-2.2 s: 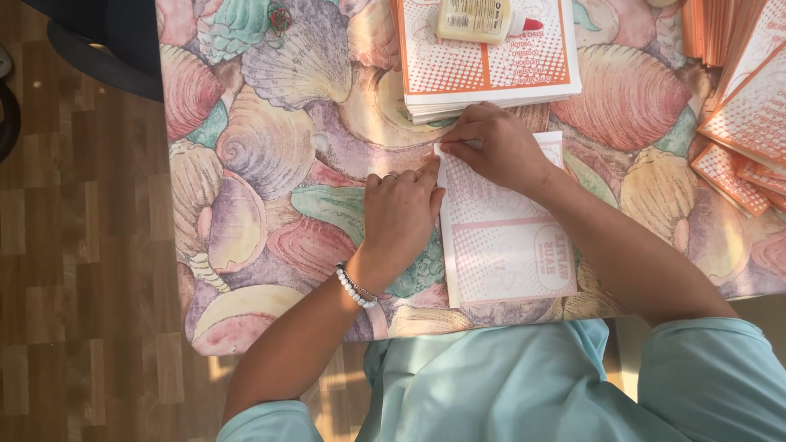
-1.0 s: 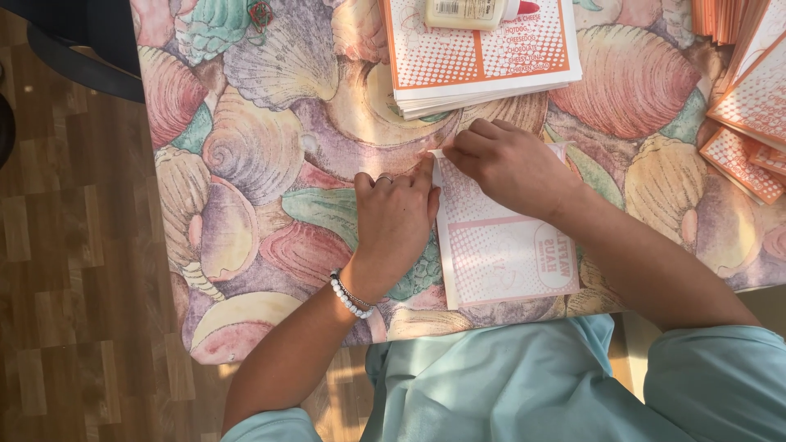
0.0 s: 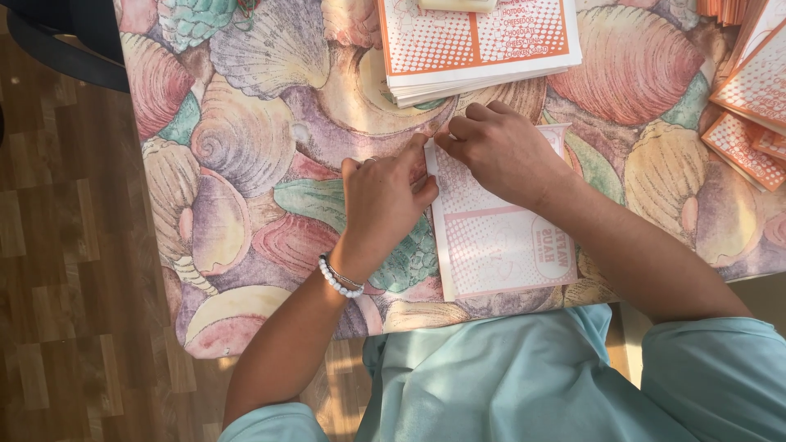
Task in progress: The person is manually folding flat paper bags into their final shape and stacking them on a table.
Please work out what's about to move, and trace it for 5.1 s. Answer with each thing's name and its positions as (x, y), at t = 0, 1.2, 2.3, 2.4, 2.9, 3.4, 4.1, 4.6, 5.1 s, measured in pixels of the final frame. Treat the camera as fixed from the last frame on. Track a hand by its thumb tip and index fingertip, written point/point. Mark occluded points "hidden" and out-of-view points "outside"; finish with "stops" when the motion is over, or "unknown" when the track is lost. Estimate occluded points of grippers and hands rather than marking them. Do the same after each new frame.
left hand: (430, 182)/(424, 140) (439, 174)/(463, 133) (441, 176)/(469, 135) (441, 175)/(469, 134) (442, 174)/(472, 135) (445, 172)/(478, 135) (442, 166)/(459, 141) (443, 167)/(453, 144) (464, 172)/(453, 135)
right hand: (453, 146)/(455, 149) (560, 126)/(531, 128) (545, 145)/(516, 134) (547, 143)/(514, 133) (547, 144)/(505, 133) (545, 139)/(532, 138) (516, 145)/(508, 147) (481, 153)/(479, 156) (554, 135)/(545, 138)

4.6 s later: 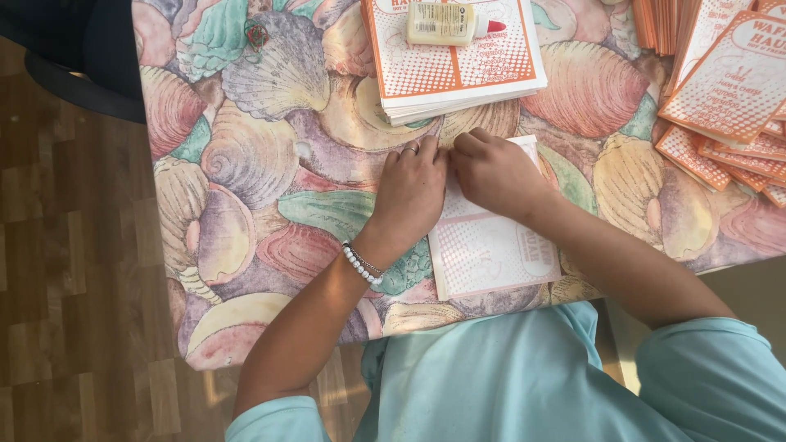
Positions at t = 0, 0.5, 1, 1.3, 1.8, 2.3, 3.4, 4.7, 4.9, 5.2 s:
orange and white printed paper bag: (491, 216) (490, 215) (497, 178) (530, 136) (530, 136) (517, 157) (544, 141) (526, 149) (522, 114) (511, 112)
left hand: (435, 175)/(443, 155) (454, 181)/(442, 148) (462, 144)/(443, 115) (460, 139)/(455, 116) (456, 147)/(454, 137) (431, 114)/(440, 121) (519, 121)/(514, 89) (504, 108)/(510, 98) (497, 93)/(501, 89) (492, 91)/(505, 91)
right hand: (467, 163)/(466, 167) (530, 147)/(522, 150) (528, 165)/(533, 116) (536, 128)/(553, 113) (544, 130)/(557, 113) (568, 137)/(560, 136) (538, 125)/(560, 67) (543, 130)/(567, 77) (548, 125)/(565, 107) (516, 145)/(529, 125)

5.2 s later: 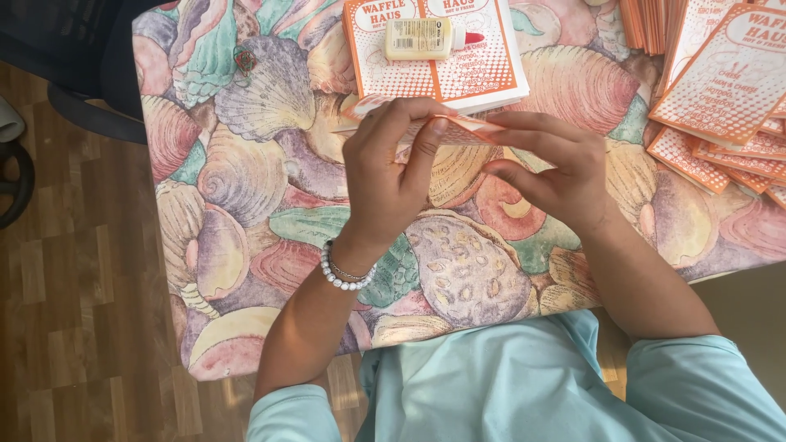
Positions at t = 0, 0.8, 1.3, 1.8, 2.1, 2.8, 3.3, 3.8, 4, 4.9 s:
orange and white printed paper bag: (464, 131) (462, 142) (464, 149) (466, 156) (465, 153) (471, 177) (486, 188) (460, 152) (469, 141) (474, 192)
left hand: (435, 116)/(447, 115) (431, 115)/(435, 112) (435, 122)/(433, 115) (439, 123)/(430, 111) (437, 122)/(429, 109) (435, 126)/(431, 133) (439, 121)/(432, 130) (415, 116)/(414, 119) (409, 114)/(406, 117) (438, 217)/(449, 179)
right hand: (479, 160)/(490, 141) (514, 144)/(521, 122) (526, 142)/(529, 136) (528, 138)/(543, 128) (535, 137)/(546, 127) (544, 143)/(553, 136) (536, 114)/(542, 110) (436, 170)/(453, 158) (451, 160)/(455, 160) (469, 231)/(473, 227)

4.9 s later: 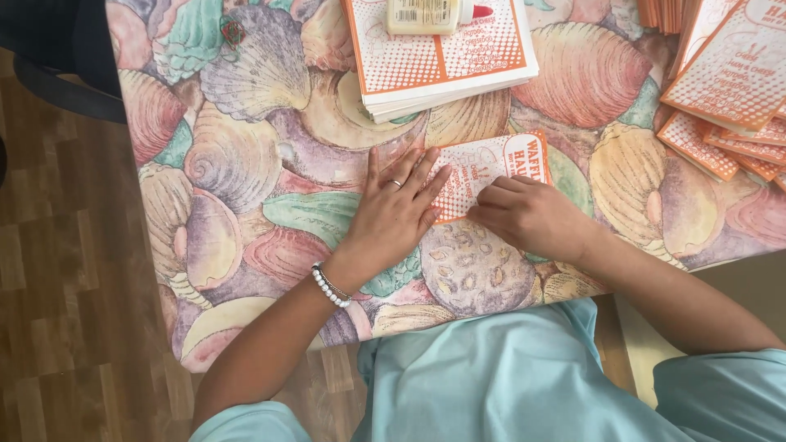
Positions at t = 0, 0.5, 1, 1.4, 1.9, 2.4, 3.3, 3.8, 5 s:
orange and white printed paper bag: (479, 179) (477, 178) (478, 179) (479, 177) (478, 176) (479, 177) (477, 173) (479, 178) (519, 186)
left hand: (441, 206)/(453, 166) (442, 206)/(451, 168) (437, 213)/(456, 173) (437, 212)/(460, 172) (437, 213)/(460, 172) (437, 212)/(459, 172) (442, 210)/(456, 170) (440, 212)/(445, 168) (495, 168)/(490, 167)
right hand: (473, 220)/(477, 216) (478, 216)/(471, 218) (513, 217)/(504, 217) (513, 220)/(504, 217) (530, 211)/(512, 213) (539, 204)/(523, 207) (532, 142)/(547, 156) (505, 209)/(491, 199) (515, 173)/(523, 166)

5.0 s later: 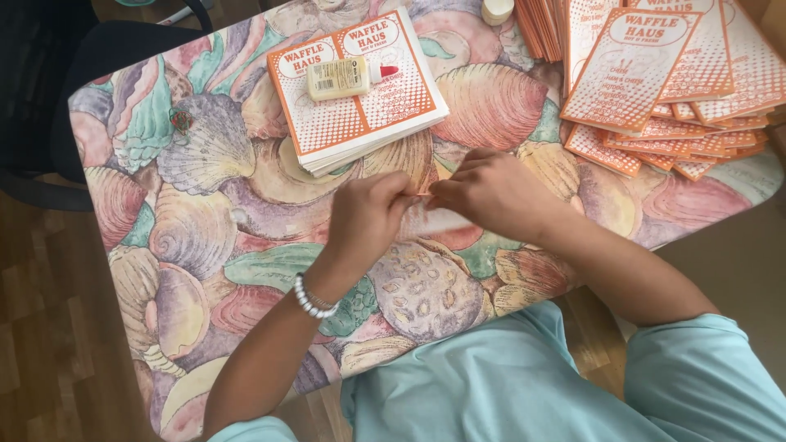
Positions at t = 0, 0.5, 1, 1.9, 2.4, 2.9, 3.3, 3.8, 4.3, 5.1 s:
orange and white printed paper bag: (432, 216) (486, 146) (650, 46) (642, 55) stops
orange and white printed paper bag: (352, 86) (352, 86) (352, 86) (326, 82) (326, 78) (322, 79) (326, 81) (325, 80) (325, 87) outside
glue bottle with red tip: (344, 79) (344, 79) (344, 79) (344, 79) (344, 79) (344, 79) (344, 79) (344, 79) (337, 82) (325, 77)
left hand: (419, 202)/(414, 202) (430, 179)/(417, 160) (333, 159)/(327, 138) (315, 139)/(281, 125) (317, 145)/(280, 100) (310, 134)/(286, 100) (311, 131)/(285, 103) (316, 135)/(296, 129) (307, 133)/(291, 103) outside/(205, 29)
right hand: (433, 205)/(441, 196) (504, 161)/(530, 99) (591, 26)/outside (347, 134)/(350, 124) (357, 107)/(352, 112) (345, 136)/(335, 127) (340, 136)/(341, 124) (340, 130)/(346, 120) (339, 98)/(335, 72) (340, 94)/(335, 69)

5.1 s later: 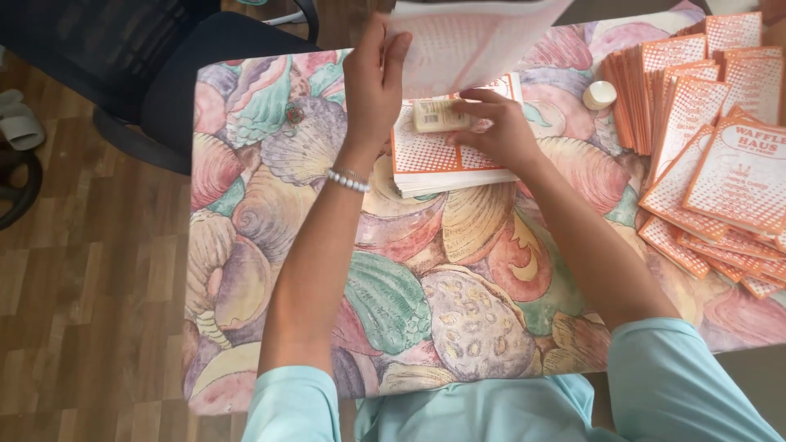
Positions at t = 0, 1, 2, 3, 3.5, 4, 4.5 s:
orange and white printed paper bag: (467, 43) (454, 180) (463, 184) stops
left hand: (405, 34)/(393, 56) (390, 183)/(388, 178) (397, 195)/(401, 190) (403, 191)/(410, 190) (395, 192)/(402, 189) (398, 190)/(400, 180) (399, 194)/(404, 189)
right hand: (454, 132)/(457, 110) (501, 198)/(514, 179) (503, 196)/(523, 176) (509, 193)/(525, 176) (510, 194)/(524, 176) (519, 189)/(564, 144) (448, 159)/(458, 134)

